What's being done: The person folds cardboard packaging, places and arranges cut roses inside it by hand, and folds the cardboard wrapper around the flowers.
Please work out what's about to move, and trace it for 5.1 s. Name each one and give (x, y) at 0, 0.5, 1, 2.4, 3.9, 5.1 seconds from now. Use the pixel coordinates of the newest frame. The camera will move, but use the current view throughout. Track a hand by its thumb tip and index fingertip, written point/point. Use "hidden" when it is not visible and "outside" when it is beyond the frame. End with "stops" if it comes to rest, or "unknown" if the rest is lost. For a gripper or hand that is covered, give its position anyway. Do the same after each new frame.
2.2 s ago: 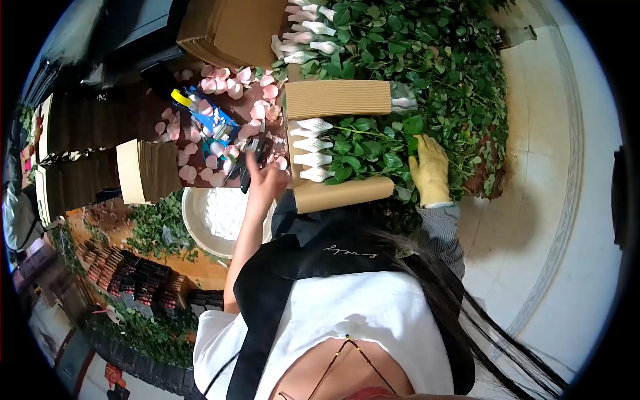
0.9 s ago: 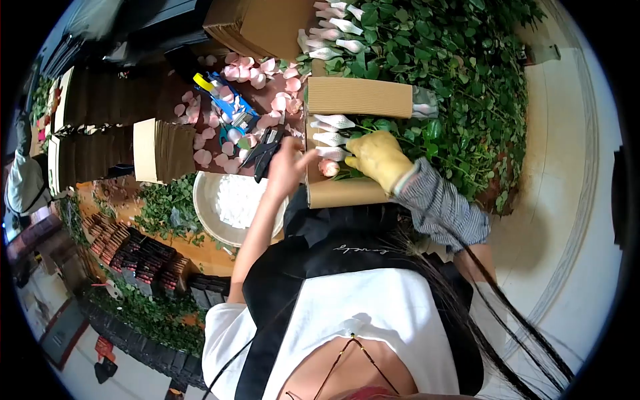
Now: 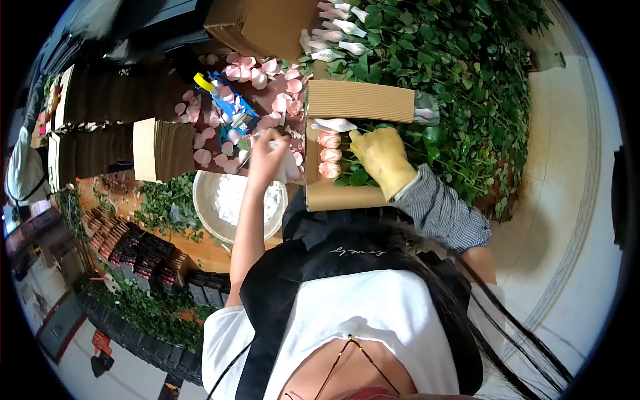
white net bud sleeve: (324, 127) (287, 141) hidden hidden hidden hidden
pink rose: (378, 129) (380, 128) (381, 127) (376, 130) (371, 132) (362, 141)
left hand: (288, 137)/(284, 139) (278, 136)/(284, 137) (271, 173)/(264, 173) (310, 156)/(310, 152) (334, 142)/(321, 130) (327, 140)/(320, 132)
right hand: (357, 143)/(358, 143) (361, 131)/(363, 132) (357, 133)/(363, 127) (343, 172)/(346, 160) (353, 147)/(353, 137) (406, 238)/(390, 214)

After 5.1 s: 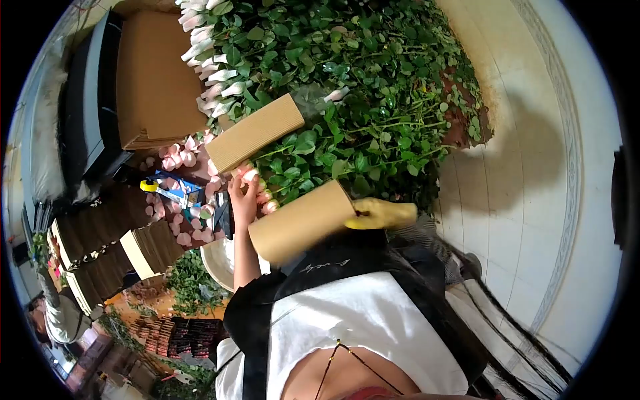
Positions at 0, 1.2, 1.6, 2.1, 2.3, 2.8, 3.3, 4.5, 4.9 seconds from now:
large corrugated cardboard sheet: (303, 222) (273, 179) (285, 163) stops
small cardboard strip: (136, 254) (124, 262) (259, 185) (254, 183) (262, 181) (266, 177) (265, 175) (256, 172) (257, 170)
rose with white bud sleeve: hidden hidden hidden hidden hidden (381, 78) (397, 57) (360, 73) (359, 81)
left hand: (255, 177)/(250, 173) (142, 254)/(118, 258) (250, 184)/(249, 187) (286, 211)/(271, 196) (295, 213)/(279, 196) (294, 211)/(280, 193) (292, 213)/(280, 193) (290, 206)/(276, 189) (292, 207)/(279, 187)
right hand: (349, 227)/(328, 212) (277, 184)/(251, 165) (278, 179)/(268, 171) (267, 173)/(258, 165) (287, 177)/(272, 165) (376, 82)/(375, 75) (407, 64)/(401, 57) (375, 76)/(373, 76) (348, 72)/(348, 65)

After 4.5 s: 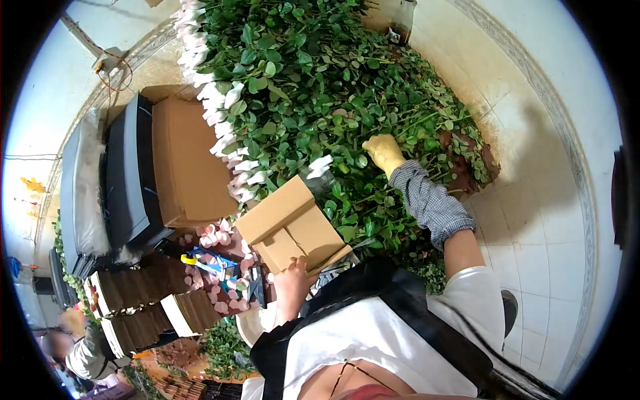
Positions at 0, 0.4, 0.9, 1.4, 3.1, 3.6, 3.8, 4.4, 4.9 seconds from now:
rose with white bud sleeve: hidden hidden hidden hidden (277, 48) (321, 130) (315, 136) hidden hidden
right hand: (376, 150)/(374, 150) (352, 151)/(352, 144) (343, 133)/(351, 131) (326, 123)/(320, 102) (290, 46)/(287, 46) (344, 127)/(333, 118) (332, 108)/(324, 93) (276, 22)/(270, 8) (285, 17)/(275, 10)

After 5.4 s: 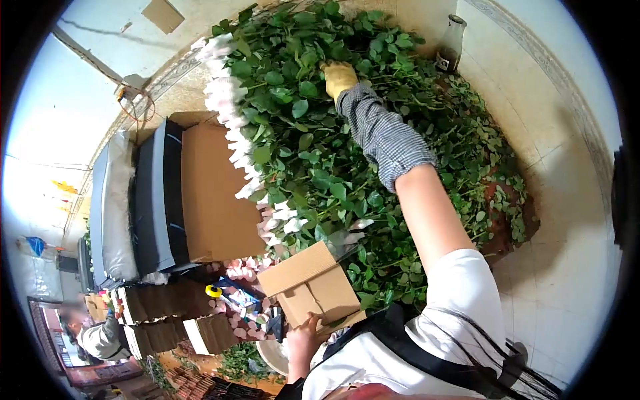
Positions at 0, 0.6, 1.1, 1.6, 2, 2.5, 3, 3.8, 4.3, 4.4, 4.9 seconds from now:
bunch of sleeved roses: (315, 78) (311, 69) (298, 89) (311, 121) (300, 100) (339, 186) (336, 188) hidden hidden hidden hidden
rose with white bud sleeve: hidden hidden hidden hidden hidden hidden (343, 192) (343, 268) (358, 306) stops
rose with white bud sleeve: hidden hidden hidden hidden hidden hidden hidden hidden hidden (341, 185) (314, 163)
left hand: (330, 332)/(318, 319) (330, 332)/(316, 319) (329, 333)/(317, 319) (329, 332)/(316, 318) (328, 330)/(317, 321) (327, 330)/(318, 320) (327, 331)/(317, 317) (306, 314)/(307, 305) (317, 327)/(311, 316) stops
right hand: (331, 76)/(324, 61) (329, 63)/(320, 49) (307, 79)/(300, 71) (322, 144)/(318, 108) (361, 105)/(336, 82) (352, 182)/(343, 173) (360, 189)/(349, 178) (402, 257)/(388, 260) (365, 231)/(358, 218) (353, 187)/(351, 182) (343, 144)/(340, 140)

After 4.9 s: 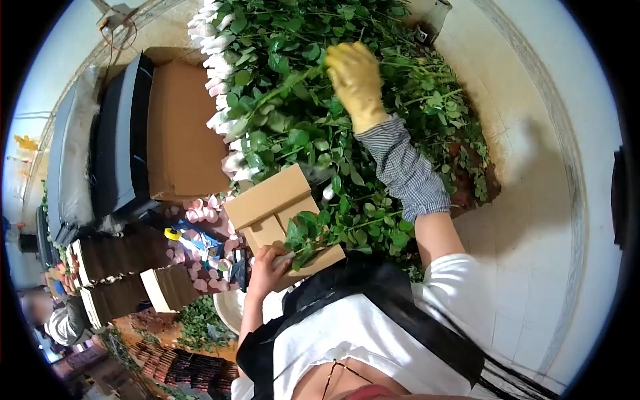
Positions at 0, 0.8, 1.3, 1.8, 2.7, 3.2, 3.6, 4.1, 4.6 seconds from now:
rose with white bud sleeve: (300, 82) (350, 139) (313, 152) (328, 149) hidden hidden hidden hidden hidden
rose with white bud sleeve: hidden hidden hidden hidden (331, 142) (317, 223) (325, 224) stops
rose with white bud sleeve: hidden hidden hidden hidden hidden hidden (328, 157) (315, 124) (323, 211)
left hand: (288, 262)/(283, 254) (287, 261)/(281, 256) (287, 260)/(283, 254) (287, 261)/(281, 254) (278, 259)/(276, 246) (281, 261)/(276, 251) (278, 258)/(274, 248) (280, 258)/(272, 244) (275, 258)/(267, 236)
right hand: (331, 67)/(329, 63) (389, 111)/(382, 95) (332, 115)/(329, 108) (379, 129)/(372, 109) (359, 152)/(355, 145) (350, 216)/(344, 213) (349, 161)/(345, 150) (353, 115)/(348, 108) (354, 204)/(354, 201)

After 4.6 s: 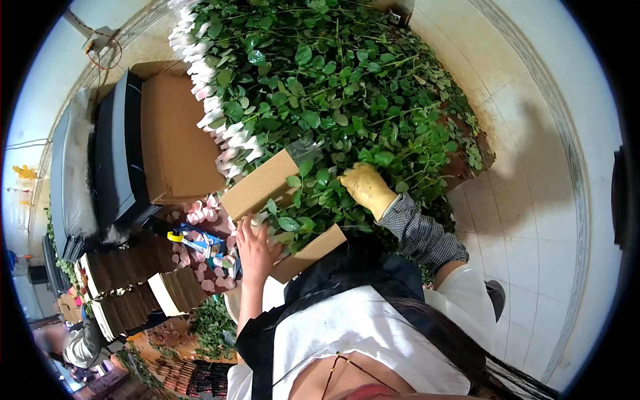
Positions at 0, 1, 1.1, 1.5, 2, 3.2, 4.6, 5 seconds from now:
rose with white bud sleeve: (325, 222) (325, 222) (325, 222) (325, 222) (325, 222) (325, 222) (320, 226) (311, 234)
rose with white bud sleeve: hidden (301, 114) (286, 123) (289, 99) hidden hidden hidden hidden
rose with white bud sleeve: hidden hidden hidden hidden (295, 90) (311, 194) (308, 185) (308, 185)
left hand: (274, 244)/(263, 223) (278, 244)/(267, 224) (279, 244)/(267, 224) (279, 244)/(267, 224) (280, 244)/(267, 224) (276, 244)/(266, 226) (255, 256)/(257, 262) (250, 246)/(246, 246)
right hand: (346, 182)/(346, 180) (342, 114)/(339, 101) (337, 120)/(334, 106) (330, 108)/(325, 102) (315, 86)/(310, 80) (353, 178)/(354, 178) (300, 237)/(298, 235) (287, 210)/(273, 192)

